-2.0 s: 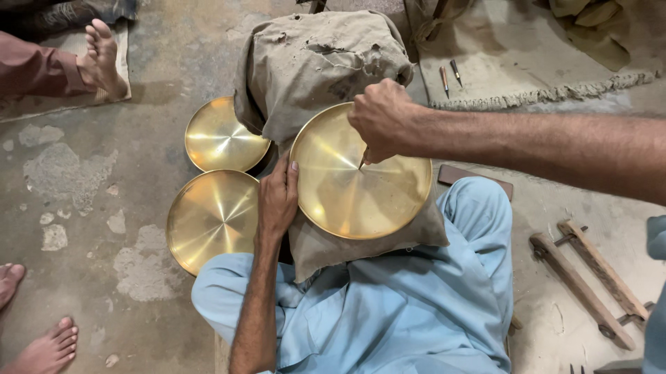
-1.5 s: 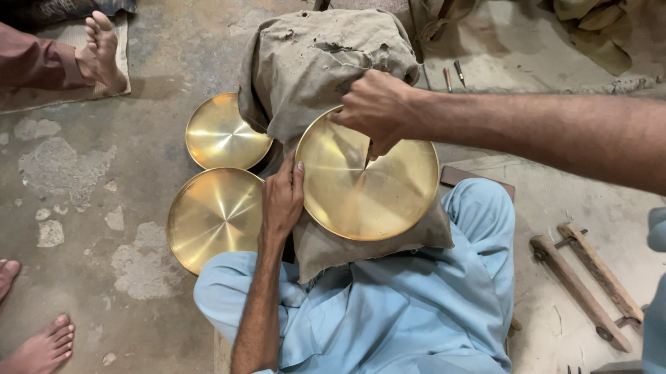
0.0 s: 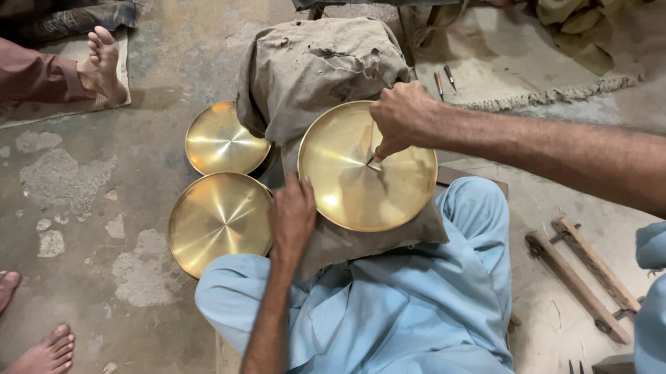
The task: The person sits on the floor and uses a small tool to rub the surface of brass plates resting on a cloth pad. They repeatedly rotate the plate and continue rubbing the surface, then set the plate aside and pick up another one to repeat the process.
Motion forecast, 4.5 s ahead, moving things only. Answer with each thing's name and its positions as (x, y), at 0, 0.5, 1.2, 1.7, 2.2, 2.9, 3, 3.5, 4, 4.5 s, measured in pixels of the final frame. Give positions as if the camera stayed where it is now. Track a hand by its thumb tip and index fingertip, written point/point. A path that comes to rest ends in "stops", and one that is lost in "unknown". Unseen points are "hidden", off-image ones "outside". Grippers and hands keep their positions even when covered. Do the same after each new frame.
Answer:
left hand: (305, 174)/(301, 176) (304, 153)/(299, 158) (308, 151)/(303, 154) (304, 147)/(301, 142) (315, 182)/(307, 191) (314, 178)/(306, 186) (309, 161)/(302, 165) (318, 183)/(309, 191) (310, 149)/(304, 155) (313, 136)/(304, 141)
right hand: (386, 166)/(402, 122) (381, 156)/(355, 112) (381, 145)/(340, 117) (374, 138)/(328, 123) (387, 160)/(383, 110) (387, 157)/(376, 107) (381, 151)/(342, 116) (390, 154)/(386, 110) (383, 152)/(341, 113) (377, 147)/(329, 123)

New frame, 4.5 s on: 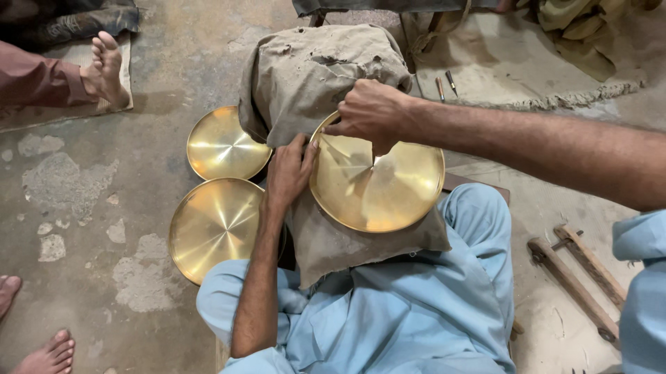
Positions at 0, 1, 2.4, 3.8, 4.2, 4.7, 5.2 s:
round brass plate: (377, 168) (375, 167) (378, 167) (200, 226) (224, 225) stops
round brass plate: (229, 145) (229, 145) (229, 145) (229, 145) (229, 145) (228, 143) (209, 101)
dark metal divider compass tool: (374, 152) (379, 154) (380, 158) (401, 196) (403, 204) stops
left hand: (315, 141)/(306, 146) (317, 183)/(310, 193) (314, 174)/(310, 184) (137, 235)/(143, 236) (153, 177)/(145, 184) (205, 155)/(202, 164) (178, 71)/(175, 85)
right hand: (378, 153)/(330, 129) (390, 161)/(382, 112) (391, 163)/(393, 116) (374, 212)/(393, 152) (375, 217)/(393, 158) stops

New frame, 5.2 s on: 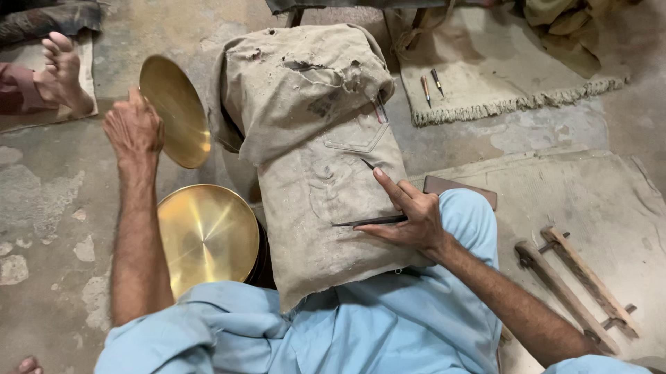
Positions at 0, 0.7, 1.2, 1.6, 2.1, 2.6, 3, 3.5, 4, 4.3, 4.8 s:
round brass plate: (175, 111) (324, 184) (345, 192) stops
dark metal divider compass tool: (391, 216) (464, 177) (359, 159) (345, 163) (345, 165) (345, 165) (333, 144) (334, 163) (343, 166) (343, 165) (348, 166)
left hand: (143, 76)/(141, 91) (253, 160)/(252, 172) (332, 183)/(332, 171) (345, 178)/(349, 165) (346, 179)/(348, 165) (346, 176)/(346, 163) (345, 180)/(347, 164) (338, 179)/(347, 167) (273, 184)/(267, 172) (279, 186)/(276, 169) (278, 185)/(276, 168)
right hand: (360, 228)/(379, 168) (417, 186)/(473, 99) (371, 182)/(317, 135) (351, 173)/(295, 137) (348, 171)/(306, 139) (348, 175)/(299, 139) (313, 160)/(251, 96) (334, 185)/(307, 135) (348, 181)/(283, 164) (349, 176)/(291, 155) (351, 170)/(316, 138)

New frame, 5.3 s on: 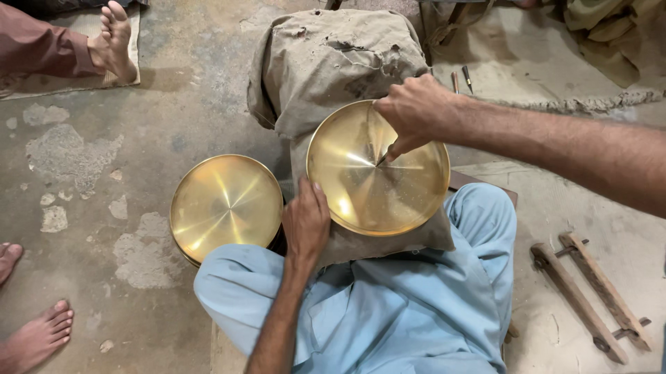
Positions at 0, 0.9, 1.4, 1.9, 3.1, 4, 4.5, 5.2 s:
left hand: (317, 184)/(313, 180) (313, 179)/(303, 190) (315, 182)/(309, 187) (309, 151)/(307, 154) (308, 146)/(303, 143) (316, 152)/(309, 161) (313, 148)/(307, 151) (330, 181)/(315, 181)
right hand: (393, 167)/(403, 115) (381, 145)/(351, 118) (391, 163)/(386, 112) (372, 152)/(329, 122) (376, 148)/(329, 118) (384, 152)/(338, 117) (378, 144)/(327, 124) (372, 137)/(322, 140)

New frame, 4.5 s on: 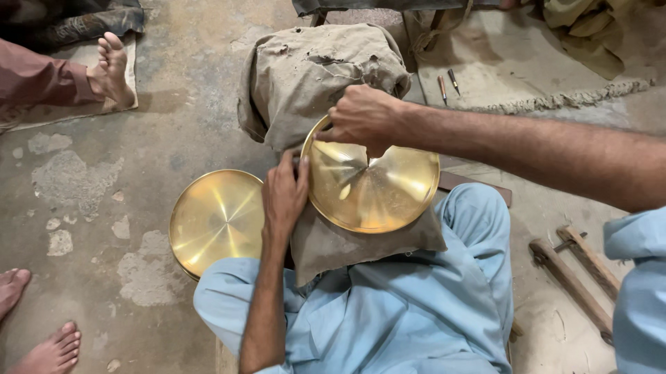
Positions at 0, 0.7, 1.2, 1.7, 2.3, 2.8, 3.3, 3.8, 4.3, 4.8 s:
left hand: (305, 158)/(300, 162) (323, 189)/(309, 190) (327, 197)/(314, 188) (327, 194)/(312, 184) (324, 189)/(308, 190) (311, 175)/(306, 183) (310, 149)/(308, 151) (321, 196)/(314, 205) (310, 174)/(306, 181) (314, 139)/(306, 144)
right hand: (369, 151)/(317, 134) (362, 144)/(313, 150) (382, 159)/(338, 121) (362, 152)/(311, 145) (386, 149)/(399, 125) (383, 162)/(347, 114) (371, 150)/(319, 129) (390, 166)/(405, 119) (383, 162)/(350, 112) (376, 154)/(331, 123)

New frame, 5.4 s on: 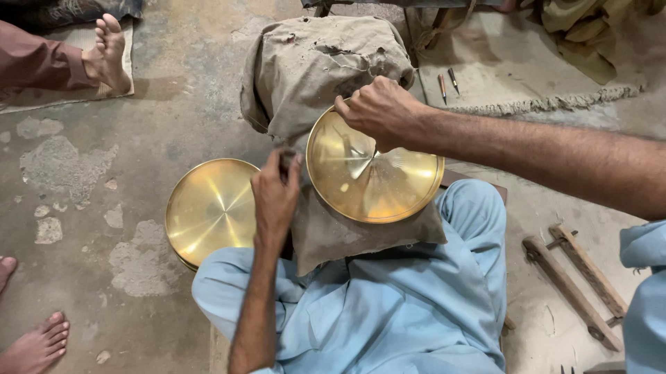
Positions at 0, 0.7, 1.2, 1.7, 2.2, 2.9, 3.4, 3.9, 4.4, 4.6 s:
dark metal divider compass tool: (375, 149) (362, 123) (348, 106) (349, 103) (352, 101) (355, 101) (355, 102) (352, 102) (336, 107) (333, 110)
left hand: (302, 159)/(293, 156) (322, 138)/(322, 123) (315, 136)/(315, 124) (319, 135)/(317, 125) (321, 135)/(319, 126) (335, 137)/(324, 129) (354, 141)/(325, 129) (352, 142)/(322, 131) (334, 136)/(319, 125) (306, 120)/(302, 107)
right hand: (384, 146)/(356, 98) (345, 93)/(335, 110) (330, 85)/(336, 115) (332, 78)/(341, 111) (333, 78)/(347, 108) (340, 100)/(340, 101) (336, 103)/(340, 101) (333, 105)/(338, 102) (323, 109)/(329, 108) (320, 109)/(329, 109)

